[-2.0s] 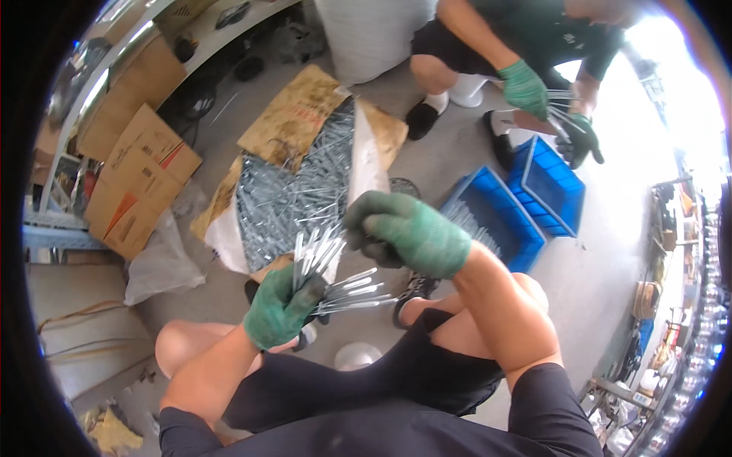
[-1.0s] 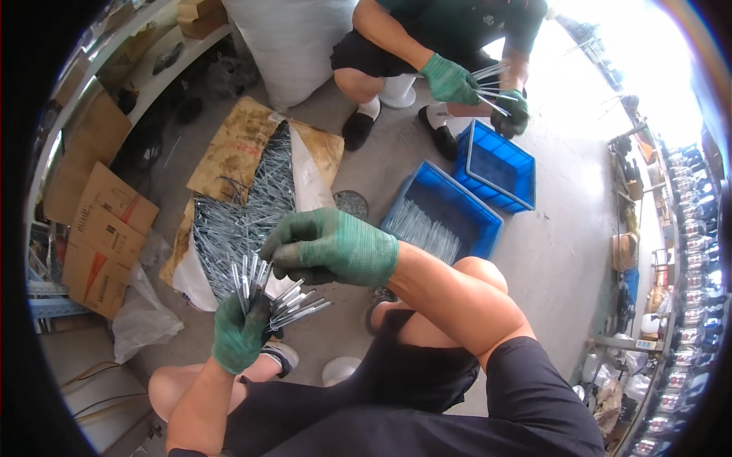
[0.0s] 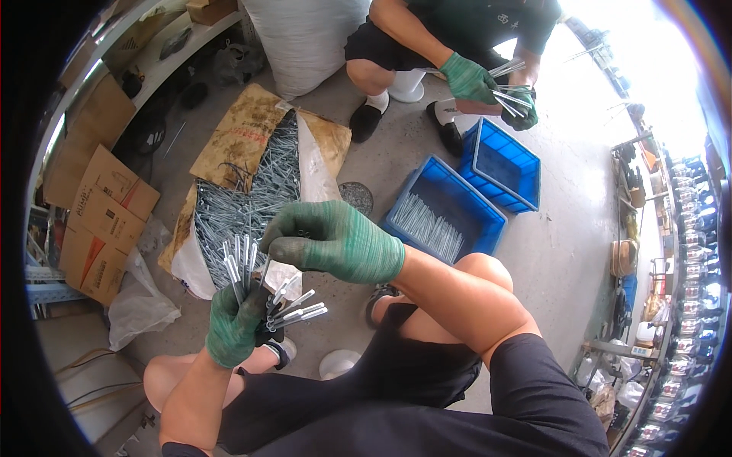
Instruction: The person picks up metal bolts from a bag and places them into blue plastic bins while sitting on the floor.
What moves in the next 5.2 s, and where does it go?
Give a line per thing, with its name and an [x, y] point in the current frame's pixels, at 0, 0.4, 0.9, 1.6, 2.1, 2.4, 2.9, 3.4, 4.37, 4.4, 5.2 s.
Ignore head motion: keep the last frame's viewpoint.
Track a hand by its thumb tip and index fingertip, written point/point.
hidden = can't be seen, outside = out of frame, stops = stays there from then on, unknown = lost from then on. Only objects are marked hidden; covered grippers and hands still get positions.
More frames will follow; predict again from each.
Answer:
bunch of long silver bolts: [261, 292] [269, 282] [277, 284] [284, 276] [296, 277] [295, 272] [316, 276] [325, 280] [316, 268] [312, 268] [300, 284]
left hand: [259, 293]/[272, 299] [255, 277]/[269, 280] [268, 285]/[281, 297] [279, 284]/[285, 295] [287, 287]/[294, 297] [286, 273]/[297, 286] [308, 275]/[313, 281] [319, 271]/[324, 276] [304, 268]/[314, 274] [302, 273]/[314, 278] [293, 291]/[304, 279]
right hand: [276, 253]/[263, 240] [298, 237]/[284, 246] [299, 224]/[286, 220] [292, 225]/[288, 221] [302, 236]/[306, 231] [310, 224]/[307, 220] [328, 253]/[331, 242] [348, 262]/[343, 256] [333, 250]/[335, 250] [331, 253]/[332, 253] [291, 260]/[320, 253]

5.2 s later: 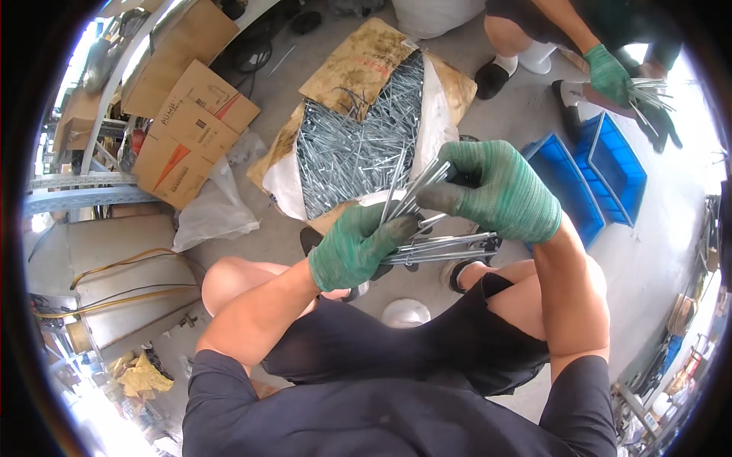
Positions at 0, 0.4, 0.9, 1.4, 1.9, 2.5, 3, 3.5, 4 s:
bunch of long silver bolts: [417, 225] [420, 223] [424, 217] [420, 208] [430, 216] [429, 216] [428, 216] [436, 219] [437, 216]
left hand: [410, 230]/[421, 220] [411, 224]/[418, 225] [415, 215]/[420, 226] [418, 204]/[423, 219] [422, 213]/[428, 220] [422, 213]/[427, 224] [422, 211]/[422, 226] [431, 215]/[432, 228] [424, 211]/[426, 219]
right hand: [425, 197]/[454, 198] [437, 187]/[443, 187] [463, 143]/[449, 158] [500, 154]/[481, 151] [500, 154]/[477, 151] [475, 168]/[461, 171] [470, 174]/[456, 179] [489, 155]/[471, 163] [472, 201]/[462, 189]

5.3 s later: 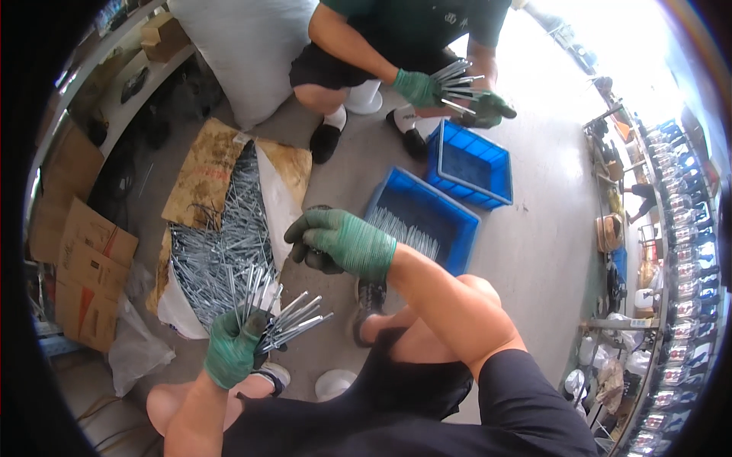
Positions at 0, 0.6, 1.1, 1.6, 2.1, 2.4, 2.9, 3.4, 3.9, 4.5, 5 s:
bunch of long silver bolts: [270, 313] [258, 315] [261, 312] [261, 314] [261, 321] [259, 327] [260, 340] [280, 325] [279, 324] [284, 328] [305, 333]
left hand: [261, 313]/[272, 328] [246, 311]/[261, 314] [252, 317]/[268, 329] [253, 318]/[269, 331] [252, 321]/[269, 330] [248, 328]/[260, 331] [238, 332]/[246, 329] [264, 329]/[283, 335] [268, 324]/[284, 347] [271, 330]/[289, 347] [280, 340]/[291, 344]
right hand: [307, 238]/[292, 242] [264, 258]/[253, 254] [253, 268]/[250, 263] [251, 267]/[252, 267] [252, 269]/[245, 263] [242, 282]/[244, 274] [255, 300]/[260, 300] [265, 255]/[253, 256] [262, 259]/[259, 264] [263, 274]/[266, 276] [274, 287]/[265, 276]

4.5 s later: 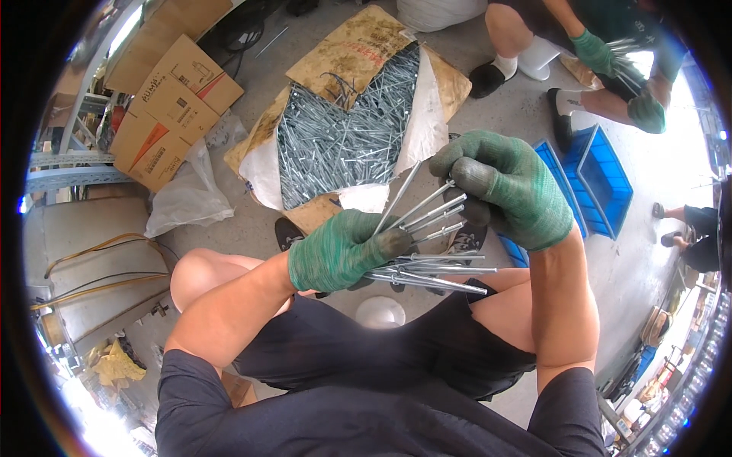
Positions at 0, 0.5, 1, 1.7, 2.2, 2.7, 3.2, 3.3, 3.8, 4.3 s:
bunch of long silver bolts: [414, 240] [421, 254] [364, 239] [355, 224] [364, 232] [385, 222] [397, 209] [393, 200] [356, 193] [360, 164]
left hand: [403, 235]/[401, 262] [394, 249]/[397, 259] [353, 244]/[363, 229] [329, 220]/[347, 195] [332, 215]/[347, 188] [352, 221]/[377, 200] [391, 211]/[386, 225] [381, 201]/[378, 216] [340, 186]/[355, 209] [335, 155]/[366, 184]
right hand: [459, 168]/[440, 172] [453, 190]/[435, 172] [426, 194]/[410, 180] [431, 181]/[442, 177] [397, 216]/[389, 204] [440, 193]/[439, 180] [492, 114]/[483, 136] [451, 159]/[451, 183] [485, 148]/[476, 156] [400, 216]/[379, 130]

